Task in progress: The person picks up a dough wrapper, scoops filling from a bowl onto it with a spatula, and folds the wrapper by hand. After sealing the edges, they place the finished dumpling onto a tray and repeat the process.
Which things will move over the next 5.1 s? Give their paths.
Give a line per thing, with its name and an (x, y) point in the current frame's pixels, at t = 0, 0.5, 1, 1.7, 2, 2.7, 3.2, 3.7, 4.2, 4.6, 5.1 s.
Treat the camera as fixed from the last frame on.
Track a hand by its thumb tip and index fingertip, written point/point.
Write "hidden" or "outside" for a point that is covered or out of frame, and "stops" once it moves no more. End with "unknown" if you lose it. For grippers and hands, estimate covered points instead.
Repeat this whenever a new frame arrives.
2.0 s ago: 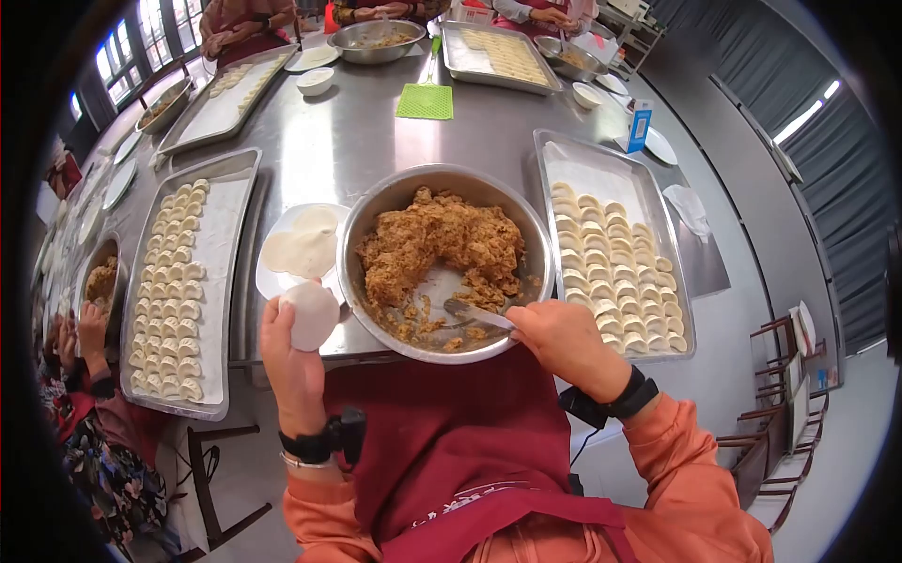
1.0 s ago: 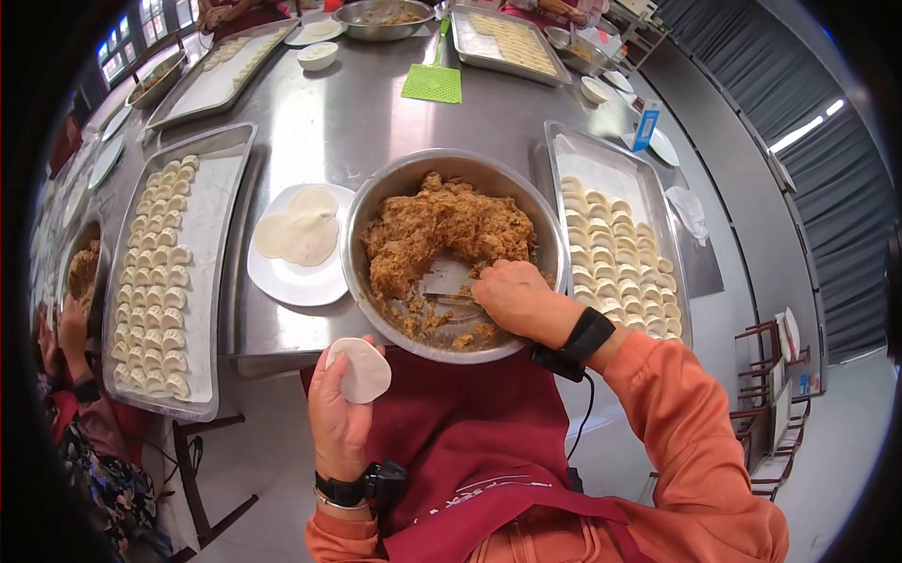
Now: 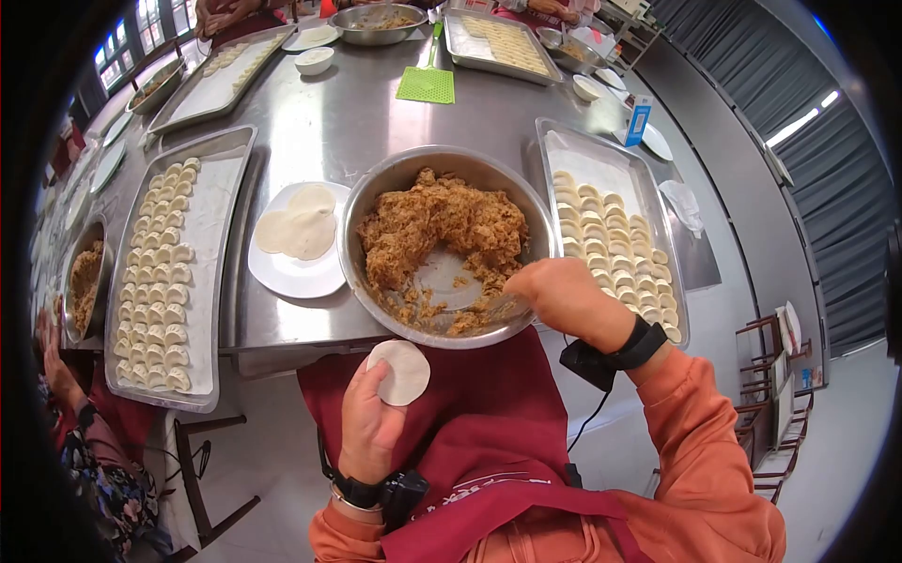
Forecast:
metal filling spatula: (496, 301) (489, 304) (475, 324) (473, 323) (468, 297) (464, 323) (456, 373) (466, 399) (475, 408) (483, 414) (482, 420)
round dough wrapper / dumpling: (399, 372) (416, 369) (428, 369) (422, 373) (417, 371) (417, 369) (421, 380) (432, 402) (442, 415) stops
left hand: (383, 363)/(389, 341) (401, 359)/(409, 337) (401, 351)/(421, 330) (389, 354)/(415, 336) (387, 352)/(410, 334) (387, 350)/(410, 333) (391, 362)/(420, 346) (402, 383)/(430, 369) (412, 395)/(440, 383) (409, 396)/(437, 382) (408, 401)/(439, 391)
right hand: (532, 294)/(515, 293) (533, 294)/(526, 294) (517, 322)/(502, 313) (523, 330)/(505, 316) (507, 295)/(494, 290) (504, 323)/(492, 315) (512, 382)/(499, 366) (503, 390)/(495, 385) (510, 399)/(501, 395) (526, 401)/(518, 395) (523, 404)/(515, 400)

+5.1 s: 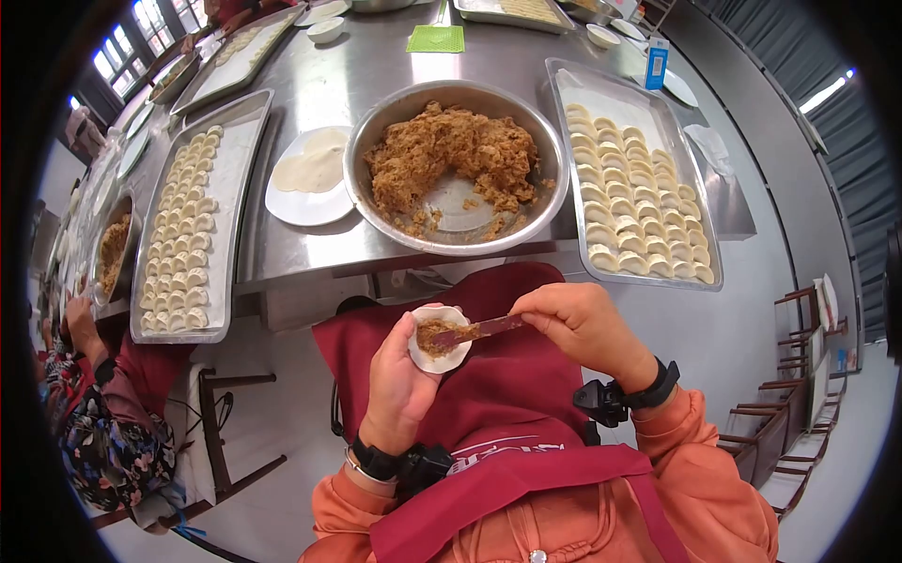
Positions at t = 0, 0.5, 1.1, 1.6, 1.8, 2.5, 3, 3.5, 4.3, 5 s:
metal filling spatula: (479, 331) (480, 317) (546, 188) (540, 177) (550, 179) stops
left hand: (407, 315)/(439, 305) (407, 316)/(439, 307) (410, 319)/(438, 310) (396, 314)/(426, 300) (407, 309)/(436, 291) (468, 346)/(466, 308) (468, 347)/(464, 303) (464, 341)/(455, 305) (463, 341)/(456, 298) (467, 344)/(461, 307)
right hand: (526, 315)/(517, 311) (527, 309)/(519, 304) (591, 195)/(582, 189) (563, 185)/(560, 173) (518, 300)/(518, 265) (463, 336)/(470, 322) (462, 331)/(469, 317) (457, 336)/(465, 299) (470, 320)/(474, 315) (468, 326)/(475, 320)

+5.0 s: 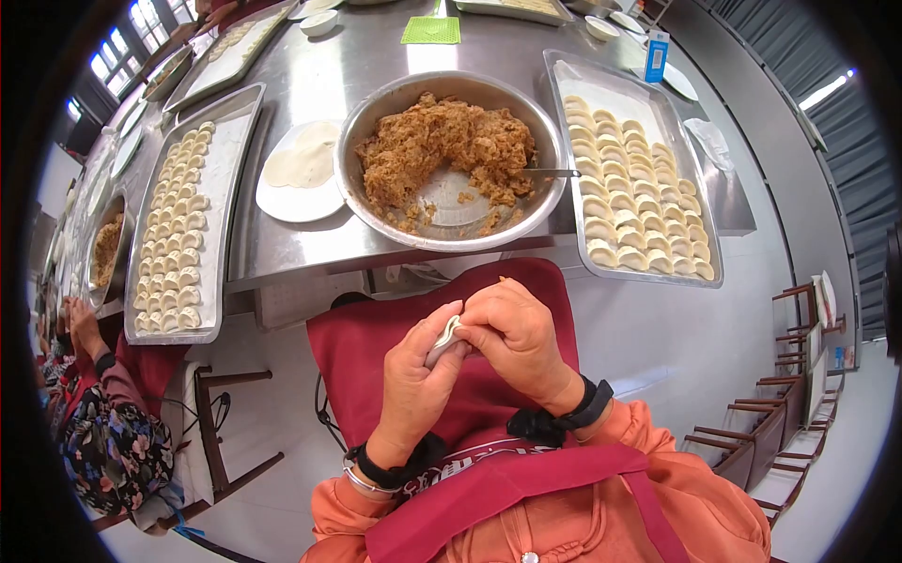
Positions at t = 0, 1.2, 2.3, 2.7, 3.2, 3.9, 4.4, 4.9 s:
left hand: (462, 344)/(455, 306) (460, 348)/(452, 301) (456, 341)/(445, 296) (457, 339)/(452, 301) (455, 342)/(457, 300) (461, 335)/(458, 298) (461, 345)/(459, 303) (459, 342)/(444, 291)

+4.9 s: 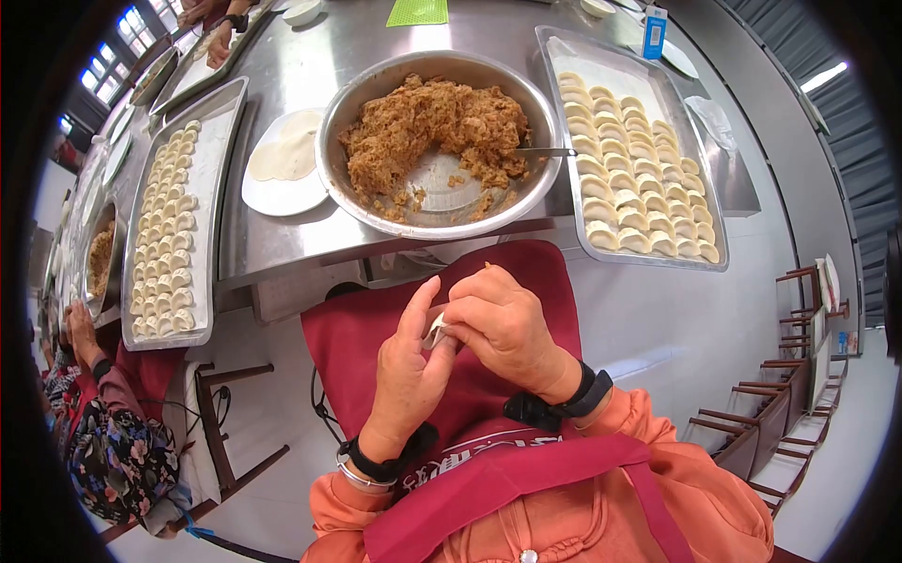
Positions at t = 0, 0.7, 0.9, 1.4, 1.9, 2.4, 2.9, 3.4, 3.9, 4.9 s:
round dough wrapper / dumpling: (437, 329) (439, 329) (443, 328) (449, 326) (441, 328) (439, 329) (448, 328) (461, 315) (452, 294) (432, 278)
left hand: (450, 334)/(433, 281) (453, 332)/(449, 290) (451, 331)/(443, 284) (443, 325)/(446, 292) (454, 337)/(449, 289) (456, 338)/(437, 283) (456, 336)/(431, 277) (457, 313)/(434, 246) (444, 300)/(423, 225) (424, 272)/(382, 203)
right hand: (450, 328)/(453, 317) (451, 322)/(459, 314) (448, 322)/(453, 313) (450, 322)/(458, 311) (445, 328)/(453, 320) (446, 327)/(453, 319) (442, 327)/(446, 310) (452, 288)/(454, 279) (481, 137)/(480, 127) (411, 256)/(399, 241)

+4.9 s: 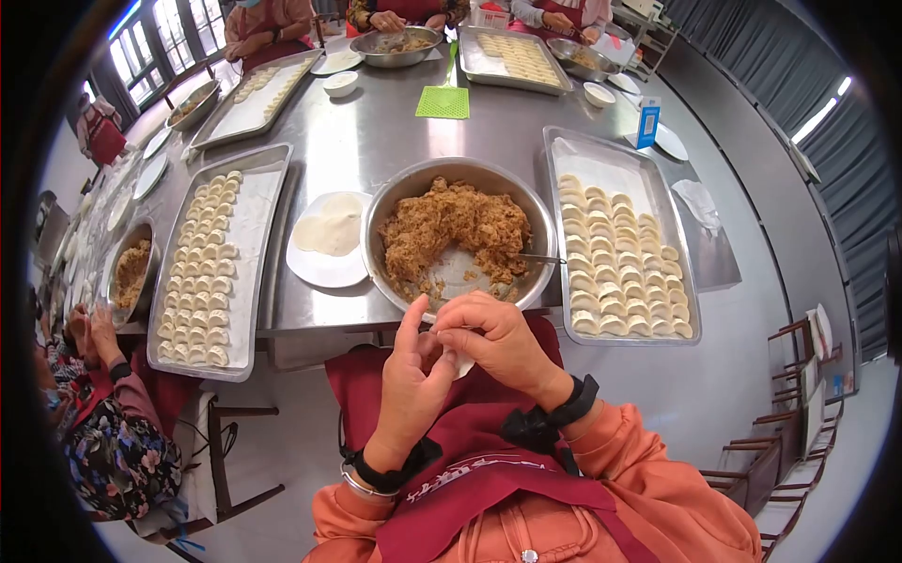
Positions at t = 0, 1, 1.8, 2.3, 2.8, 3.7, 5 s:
round dough wrapper / dumpling: (455, 358) (454, 350) (444, 342) (449, 331) (455, 324) (548, 339) (669, 237)
left hand: (449, 352)/(420, 299) (457, 342)/(448, 306) (463, 341)/(457, 306) (455, 336)/(450, 299) (450, 336)/(452, 297) (535, 367)/(530, 314) (539, 359)/(542, 345)
right hand: (443, 342)/(435, 331) (447, 341)/(439, 328) (454, 343)/(446, 327) (455, 338)/(444, 318) (473, 325)/(461, 295) (561, 338)/(559, 317) (669, 233)/(668, 231)

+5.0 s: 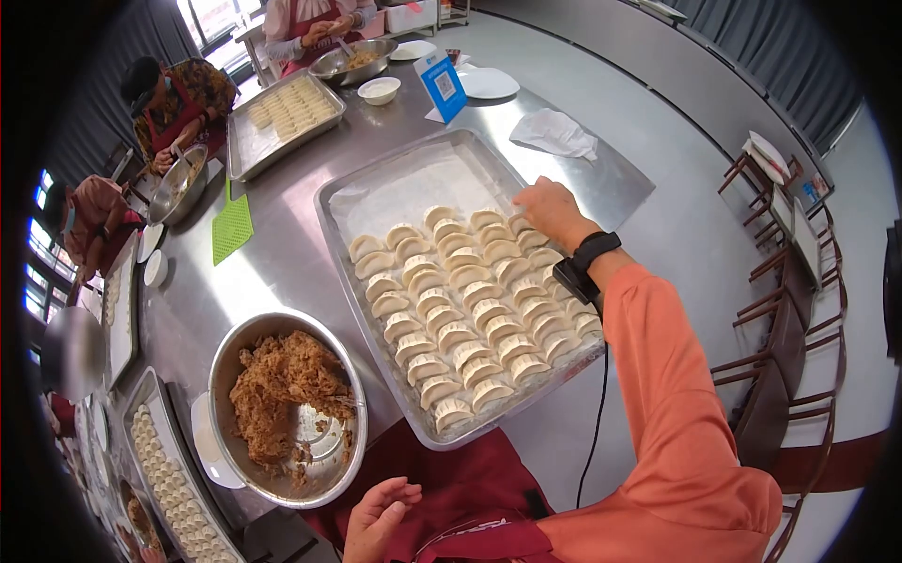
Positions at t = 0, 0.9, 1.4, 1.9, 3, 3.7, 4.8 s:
metal filling spatula: (340, 391) (340, 391) (340, 391) (340, 391) (340, 391) (330, 411) (321, 473)
round dough wrapper / dumpling: (524, 215) (489, 223) stops
round dough wrapper: (212, 449) (212, 449) (212, 449) (212, 449) (210, 478) (297, 521) (298, 531)
left hand: (402, 504)/(405, 479) (378, 504)/(378, 482) (265, 515)/(268, 506) (212, 457)/(216, 457) (200, 483)/(199, 464) (279, 522)/(278, 505) (282, 535)/(280, 512)
right hand: (522, 210)/(520, 207) (501, 205)/(492, 194) (496, 360)/(486, 350) (412, 466)/(406, 455) (398, 463)/(381, 444) (345, 408)/(346, 406) (327, 470)/(325, 465)

